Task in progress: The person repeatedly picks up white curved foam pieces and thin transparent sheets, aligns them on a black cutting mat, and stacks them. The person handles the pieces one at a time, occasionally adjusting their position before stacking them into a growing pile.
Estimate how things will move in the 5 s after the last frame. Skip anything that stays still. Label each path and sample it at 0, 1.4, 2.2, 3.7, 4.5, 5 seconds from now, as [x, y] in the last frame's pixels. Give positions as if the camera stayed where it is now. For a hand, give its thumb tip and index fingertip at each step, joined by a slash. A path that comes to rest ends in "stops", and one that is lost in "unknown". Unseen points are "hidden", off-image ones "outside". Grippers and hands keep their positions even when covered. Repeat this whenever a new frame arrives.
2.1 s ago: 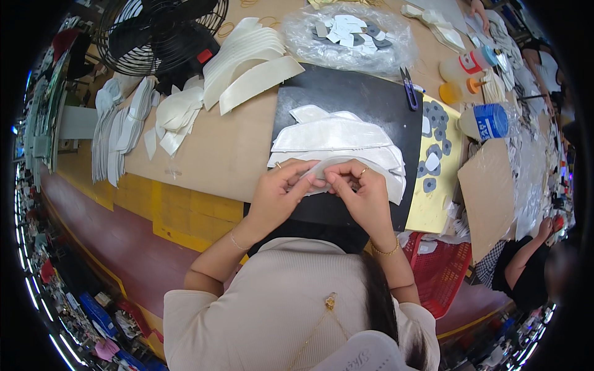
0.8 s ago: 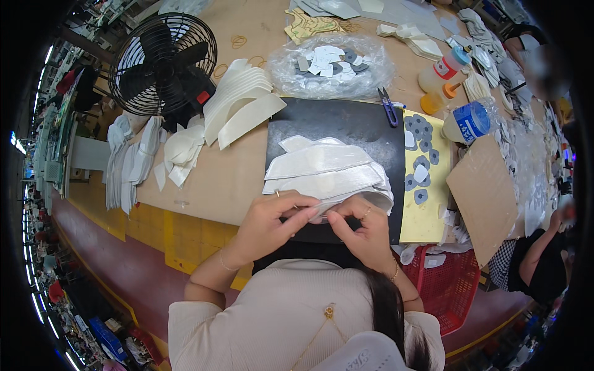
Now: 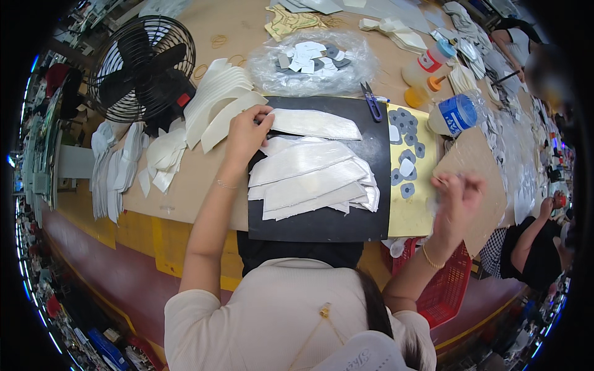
white curved foam piece: [314, 123] [360, 168] [333, 173] [327, 109] [313, 110] [313, 110]
white curved foam piece: [299, 160] [299, 160] [299, 160] [299, 160] [305, 160] [315, 164]
crumpled transparent film strips: [447, 185] [458, 144] hidden [431, 204] [326, 235] [312, 198]
left hand: [273, 117]/[271, 114] [352, 149]/[350, 155] [353, 183]/[349, 151] [316, 117]/[319, 90] [257, 171]/[252, 161] [281, 200]/[283, 177]
right hand: [460, 175]/[457, 178] [423, 131]/[432, 127] [377, 175]/[371, 161] [445, 168]/[437, 169] [300, 194]/[290, 190] [286, 191]/[285, 192]

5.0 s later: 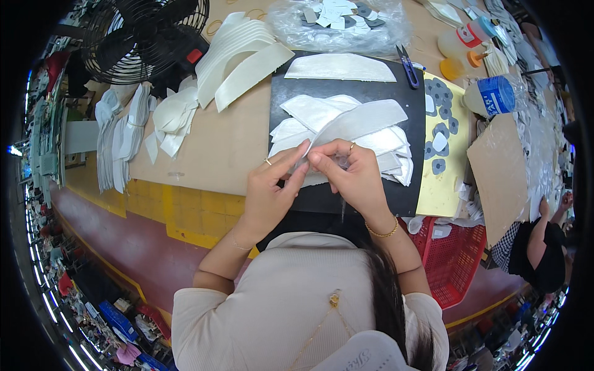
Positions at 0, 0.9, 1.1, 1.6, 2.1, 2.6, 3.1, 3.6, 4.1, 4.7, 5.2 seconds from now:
white curved foam piece: [348, 127] [348, 131] [350, 127] [349, 122] [345, 124] [344, 130] [348, 174] [323, 84] [320, 77] [342, 70] [342, 70]
white curved foam piece: [311, 112] [311, 112] [311, 112] [311, 112] [311, 112] [311, 112] [311, 112] [311, 112] [311, 112] [311, 112] [334, 114]
crumpled transparent film strips: [342, 165] [348, 173] [346, 168] [344, 165] [338, 167] [356, 176] [393, 174] [478, 196] [457, 184] [442, 183] [426, 201]
left hand: [306, 166]/[309, 139] [306, 174]/[314, 151] [307, 169]/[316, 145] [307, 164]/[310, 141] [306, 158]/[309, 143] [322, 176]/[327, 161] [304, 176]/[314, 164] [278, 75]/[282, 70] [293, 65]/[294, 49] [302, 74]/[283, 56] [297, 96]/[289, 94]
right hand: [312, 156]/[310, 157] [317, 166]/[317, 170] [315, 160]/[316, 163] [315, 153]/[315, 154] [317, 159]/[319, 160] [331, 171]/[340, 175] [356, 182]/[389, 172] [487, 175]/[493, 173] [465, 164]/[467, 159] [448, 161]/[445, 158] [356, 165]/[363, 147]

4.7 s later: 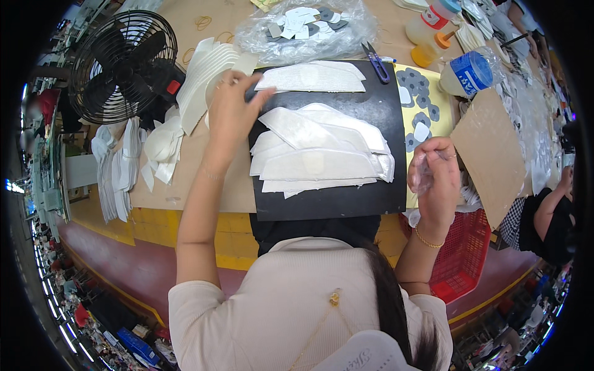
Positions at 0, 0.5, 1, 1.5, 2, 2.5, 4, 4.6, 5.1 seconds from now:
white curved foam piece: [303, 131] [298, 125] [324, 122] [331, 146] [332, 147] [333, 149] [327, 175] [327, 103] [307, 81]
crumpled transparent film strips: [424, 173] [408, 195] [387, 220] [330, 174] [331, 175] [333, 177] [376, 180] [475, 178] [421, 187]
left hand: [272, 90]/[253, 75] [265, 114]/[259, 112] [268, 153]/[271, 130] [294, 179]/[296, 156] [294, 181]/[301, 162] [295, 182]/[299, 167] [295, 175]/[297, 167] [262, 105]/[263, 100] [282, 180]/[265, 159]
right hand: [427, 150]/[423, 148] [336, 169]/[340, 151] [353, 217]/[355, 212] [303, 169]/[304, 169] [306, 171]/[307, 174] [309, 175]/[307, 178] [344, 193]/[367, 173] [492, 166]/[492, 166] [421, 160]/[413, 151]

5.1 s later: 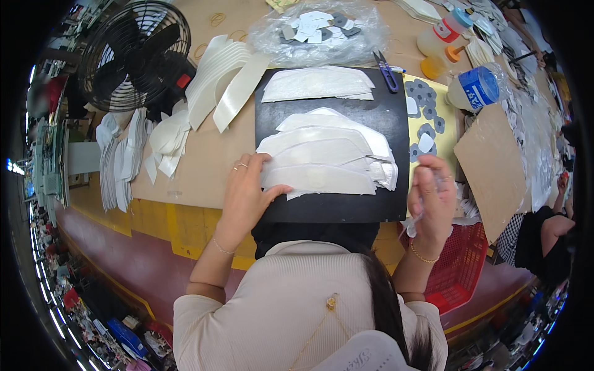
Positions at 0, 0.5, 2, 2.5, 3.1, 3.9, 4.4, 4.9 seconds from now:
white curved foam piece: [318, 180] [323, 174] [323, 183] [319, 202] [319, 83] stops
crumpled transparent film strips: [422, 197] [321, 190] [344, 209] [372, 204] [494, 209] [338, 195] [319, 188] [322, 197]
left hand: [286, 181]/[270, 159] [289, 185]/[291, 171] [286, 193]/[286, 186] [288, 197]/[293, 191] [271, 88]/[266, 81] [287, 190]/[275, 177] [288, 191]/[291, 174] [291, 203]/[293, 190]
right hand: [424, 170]/[417, 161] [299, 186]/[299, 184] [324, 204]/[328, 208] [345, 205]/[363, 199] [520, 198]/[523, 190] [315, 194]/[313, 188] [296, 184]/[296, 186] [299, 198]/[301, 200]

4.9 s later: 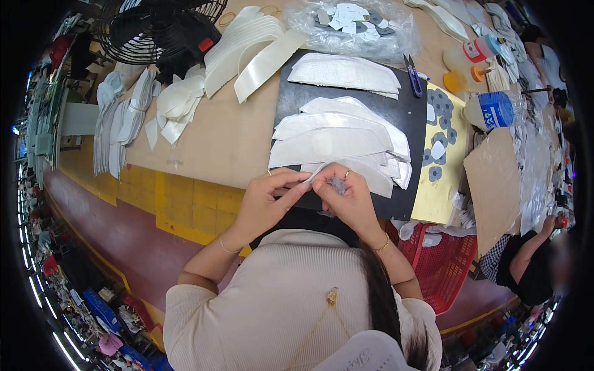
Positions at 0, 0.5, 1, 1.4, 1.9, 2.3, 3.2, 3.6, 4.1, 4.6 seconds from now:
white curved foam piece: [340, 170] [343, 176] [332, 184] [338, 175] [327, 148] [330, 150] [368, 68] [351, 61] stops
white curved foam piece: [327, 146] [327, 146] [327, 146] [327, 146] [327, 146] [327, 146] [327, 146] [336, 133] [338, 135] [342, 141]
crumpled transparent film strips: [337, 186] [344, 192] [408, 196] [428, 184] [478, 198] [398, 225] [373, 231] [369, 199] [322, 160] [322, 167]
left hand: [304, 188]/[308, 175] [310, 189]/[312, 182] [292, 182]/[294, 175] [282, 171]/[283, 165] [281, 160]/[269, 149] [281, 163]/[269, 156] [310, 68]/[299, 52] [290, 139]/[278, 128] [285, 152]/[287, 137] [287, 166]/[292, 153]
right hand: [313, 184]/[314, 187] [322, 191]/[326, 194] [381, 191]/[398, 190] [397, 176]/[419, 183] [489, 181]/[494, 185] [378, 231]/[378, 207] [353, 236]/[350, 211] [340, 206]/[346, 193] [299, 151]/[297, 150] [299, 161]/[296, 164]

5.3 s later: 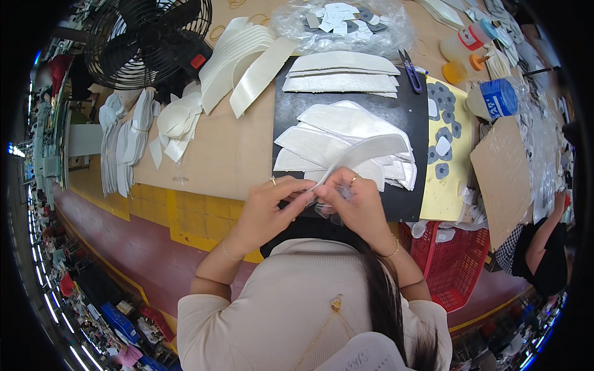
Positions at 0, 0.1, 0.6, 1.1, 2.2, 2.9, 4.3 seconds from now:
white curved foam piece: [351, 158] [351, 160] [351, 181] [368, 71] [355, 79] [345, 76] [345, 76]
white curved foam piece: [317, 148] [317, 148] [317, 148] [317, 148] [317, 148] [337, 164] [346, 180]
crumpled transparent film strips: [342, 194] [347, 199] [421, 187] [520, 224] [478, 202] [335, 186] [345, 205]
left hand: [309, 196]/[312, 182] [307, 196]/[310, 183] [299, 174]/[306, 166] [299, 62]/[300, 59] [344, 97]/[350, 59] [296, 167]/[295, 157] [308, 203]/[309, 195]
right hand: [323, 189]/[326, 192] [329, 190]/[333, 192] [382, 184]/[404, 189] [538, 220]/[533, 223] [457, 179]/[470, 180] [312, 188]/[312, 178] [320, 206]/[329, 208]

